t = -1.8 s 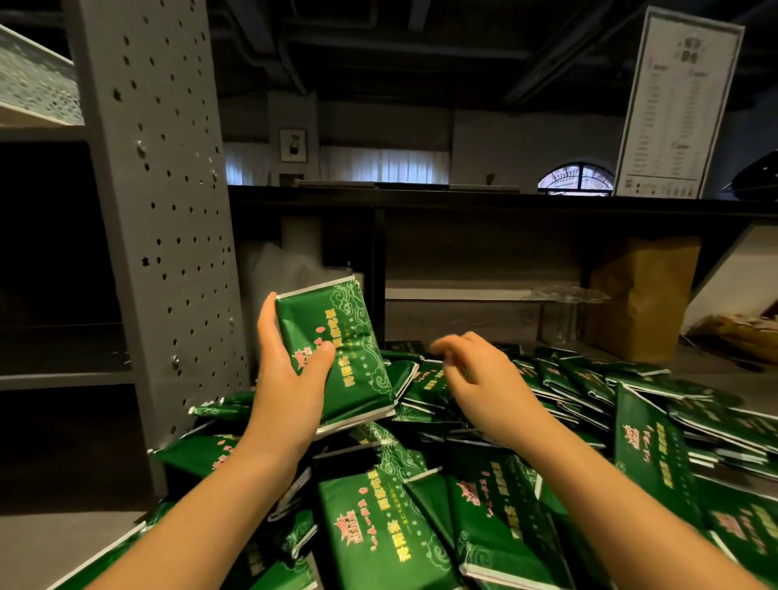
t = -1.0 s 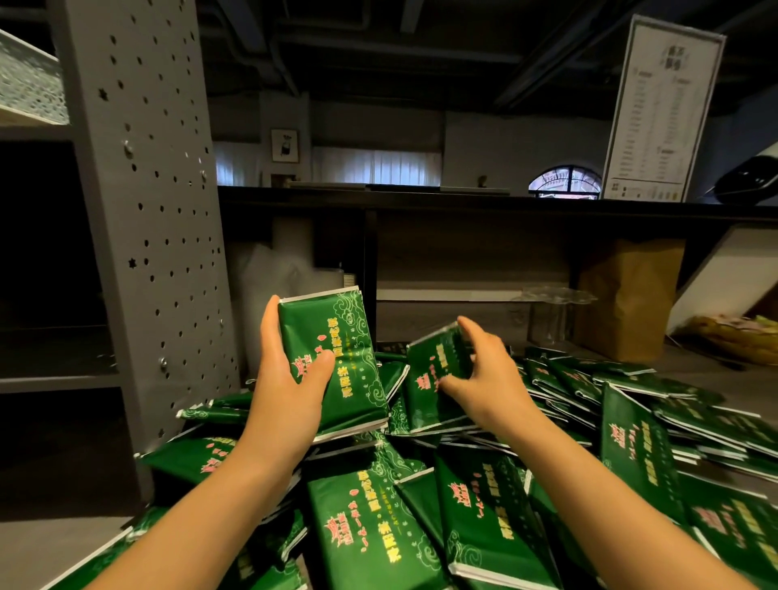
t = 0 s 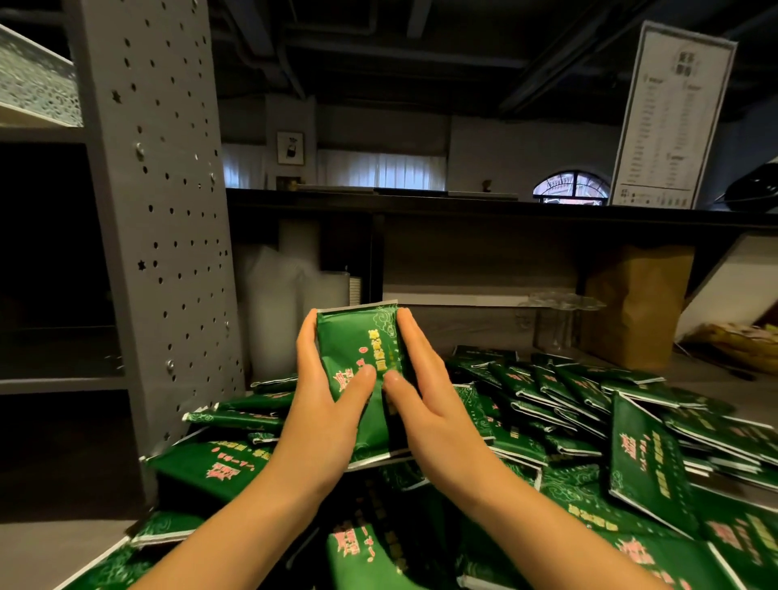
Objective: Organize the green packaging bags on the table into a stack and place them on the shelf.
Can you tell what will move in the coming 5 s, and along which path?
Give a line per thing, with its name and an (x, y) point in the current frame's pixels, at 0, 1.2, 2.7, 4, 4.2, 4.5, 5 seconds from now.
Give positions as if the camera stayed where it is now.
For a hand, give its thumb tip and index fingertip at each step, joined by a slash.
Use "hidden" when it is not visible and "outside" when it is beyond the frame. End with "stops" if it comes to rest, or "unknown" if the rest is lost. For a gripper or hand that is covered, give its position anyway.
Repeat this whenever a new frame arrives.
stack of green packaging bags: (362, 384) (344, 372) (357, 386) (370, 383) (356, 374) (348, 375) (342, 368)
green packaging bag: (363, 383) (344, 369) (356, 384) hidden hidden hidden hidden
green packaging bag: (470, 411) (454, 384) (416, 379) (372, 382) (356, 371) (349, 376) (341, 368)
green packaging bag: hidden hidden hidden hidden (432, 411) (425, 414) (465, 348)
left hand: (367, 363)/(326, 299) (332, 351)/(290, 292) (363, 360)/(333, 300) (378, 363)/(328, 290) (352, 349)/(340, 322) (354, 350)/(313, 303) (344, 340)/(299, 297)
right hand: (384, 362)/(399, 302) (456, 388)/(457, 375) (377, 367)/(427, 301) (409, 332)/(416, 286) (443, 356)/(448, 347) (417, 420)/(453, 364) (478, 351)/(484, 294)

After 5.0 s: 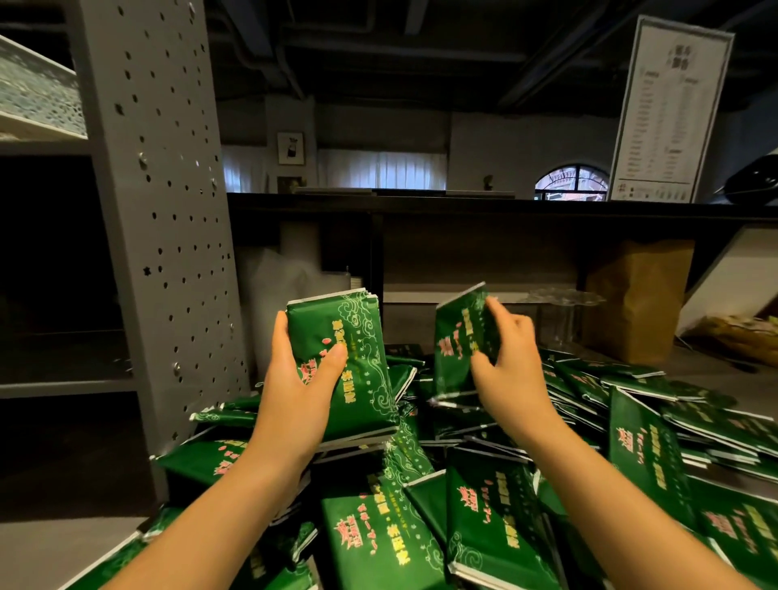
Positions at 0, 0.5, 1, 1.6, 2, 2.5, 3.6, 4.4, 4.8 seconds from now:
stack of green packaging bags: (343, 367) (325, 369) (341, 387) (340, 369) (355, 381) (353, 382) (349, 379) (380, 395) (367, 386)
green packaging bag: (342, 367) (323, 368) hidden hidden hidden hidden hidden hidden hidden
green packaging bag: (463, 346) (400, 344) (356, 375) (343, 374) (360, 392) (357, 392) hidden hidden hidden
green packaging bag: hidden hidden (443, 410) (443, 410) (447, 412) (465, 353) (338, 388) (376, 437) (362, 417)
green packaging bag: (501, 519) (501, 519) (501, 519) (501, 519) (501, 519) (501, 519) (501, 519) (510, 552) (495, 480)
left hand: (344, 340)/(300, 298) (334, 346)/(319, 333) (329, 317)/(330, 309) (351, 350)/(297, 293) (370, 370)/(315, 295) (368, 366)/(311, 289) (360, 353)/(312, 302) (384, 368)/(335, 315) (369, 359)/(328, 314)
right hand: (476, 349)/(481, 293) (409, 352)/(424, 282) (370, 385)/(396, 305) (433, 359)/(432, 335) (445, 415)/(475, 351) (479, 341)/(474, 328) (382, 355)/(380, 308) (512, 540)/(480, 430) (493, 441)/(488, 382)

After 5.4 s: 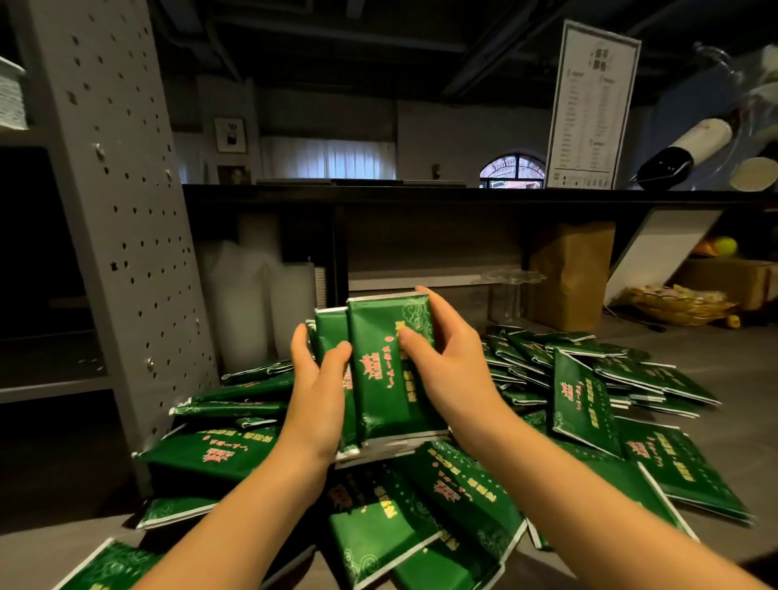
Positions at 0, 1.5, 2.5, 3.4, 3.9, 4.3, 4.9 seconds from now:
stack of green packaging bags: (344, 383) (385, 379) (320, 356) (307, 346) (326, 354) (333, 377) (363, 385)
green packaging bag: (583, 404) (569, 368) (324, 346) (324, 348) (342, 352) (350, 372) hidden
green packaging bag: (462, 495) (462, 495) (462, 495) (457, 495) (427, 345) (395, 362) (369, 387)
left hand: (350, 338)/(316, 310) (382, 350)/(327, 296) (341, 322)/(264, 285) (307, 321)/(235, 285) (337, 325)/(259, 276) (361, 325)/(283, 282) (373, 365)/(303, 288)
right hand: (398, 326)/(401, 284) (572, 340)/(578, 310) (345, 307)/(349, 258) (429, 471)/(408, 430) (419, 307)/(414, 273) (393, 323)/(414, 273) (379, 339)/(385, 281)

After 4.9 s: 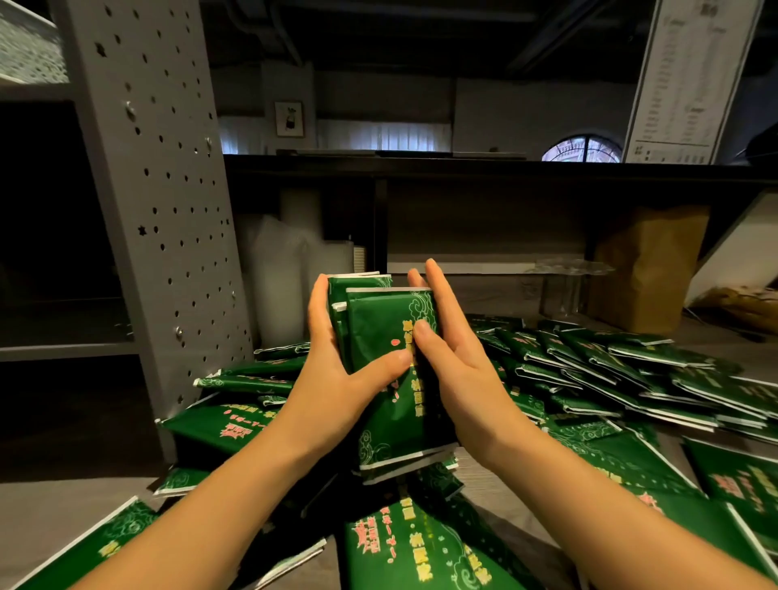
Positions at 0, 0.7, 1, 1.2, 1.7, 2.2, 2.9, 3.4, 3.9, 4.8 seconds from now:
stack of green packaging bags: (389, 375) (351, 353) (238, 420) (99, 452) outside outside outside outside outside outside
green packaging bag: (396, 377) (356, 357) (255, 420) (124, 464) outside outside outside outside outside outside
left hand: (402, 354)/(331, 264) (372, 341)/(282, 238) (247, 436)/(217, 326) (69, 470)/(72, 370) outside outside outside outside outside outside
right hand: (410, 325)/(422, 260) (358, 334)/(381, 270) (235, 407)/(266, 318) (105, 452)/(144, 344) outside outside outside outside outside outside

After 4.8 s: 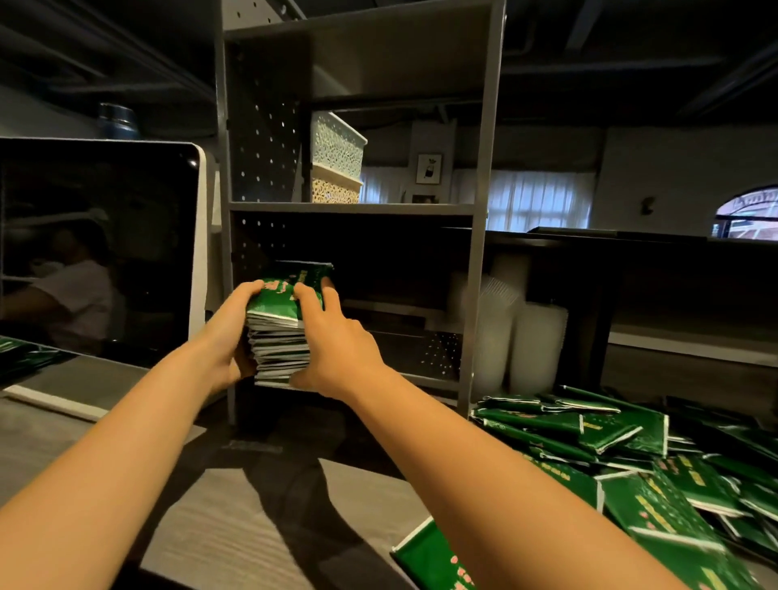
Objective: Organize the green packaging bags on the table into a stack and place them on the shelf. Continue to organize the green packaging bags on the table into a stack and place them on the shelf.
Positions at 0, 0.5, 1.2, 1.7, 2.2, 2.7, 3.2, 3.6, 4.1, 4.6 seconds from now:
stack of green packaging bags: (283, 331) (278, 325) (262, 310) (268, 315) (268, 315) (268, 315) hidden hidden hidden hidden
green packaging bag: (663, 511) (663, 511) (663, 511) (663, 511) (663, 511) (663, 511) (718, 564) (699, 429) (677, 459) (676, 462)
left hand: (268, 286)/(295, 307) (279, 359)/(238, 313) (267, 344)/(232, 311) (353, 372)/(341, 335) (590, 503)/(580, 443) outside/(659, 514) (738, 543)/(676, 441) (709, 421)/(683, 391) (692, 444)/(680, 397) (688, 445)/(677, 393)
right hand: (291, 380)/(297, 288) (282, 362)/(304, 288) (266, 340)/(300, 249) (390, 359)/(385, 354) (640, 496)/(610, 464) outside/(676, 488) (736, 509)/(706, 425) (746, 403)/(744, 347) outside outside

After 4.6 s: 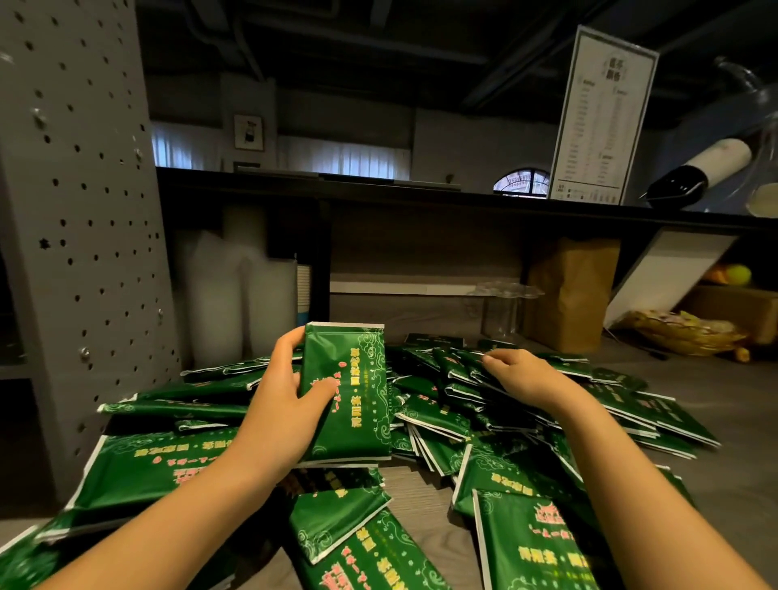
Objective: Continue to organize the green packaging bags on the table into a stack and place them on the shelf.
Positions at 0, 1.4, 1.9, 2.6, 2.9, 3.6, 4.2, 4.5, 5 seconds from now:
green packaging bag: (517, 389) (341, 379) (318, 373) (307, 372) (302, 364) hidden hidden hidden hidden
green packaging bag: hidden (412, 490) (412, 476) (396, 350) (348, 381) (352, 395) (345, 389) (344, 389) (314, 380)
small bunch of green packaging bags: hidden hidden hidden hidden hidden (459, 365) (442, 359) (448, 362) (403, 320)
left hand: (335, 376)/(324, 325) (342, 363)/(318, 315) (312, 355)/(282, 300) (308, 353)/(282, 300) (332, 347)/(312, 299) (346, 371)/(317, 311) (340, 370)/(308, 312) (339, 370)/(307, 312) (308, 358)/(265, 305)
right hand: (480, 356)/(477, 357) (365, 345)/(360, 305) (385, 460)/(412, 415) (403, 330)/(414, 278) (361, 353)/(380, 299) (459, 350)/(468, 350) (446, 358)/(454, 350) (446, 360)/(463, 323) (417, 320)/(413, 301)

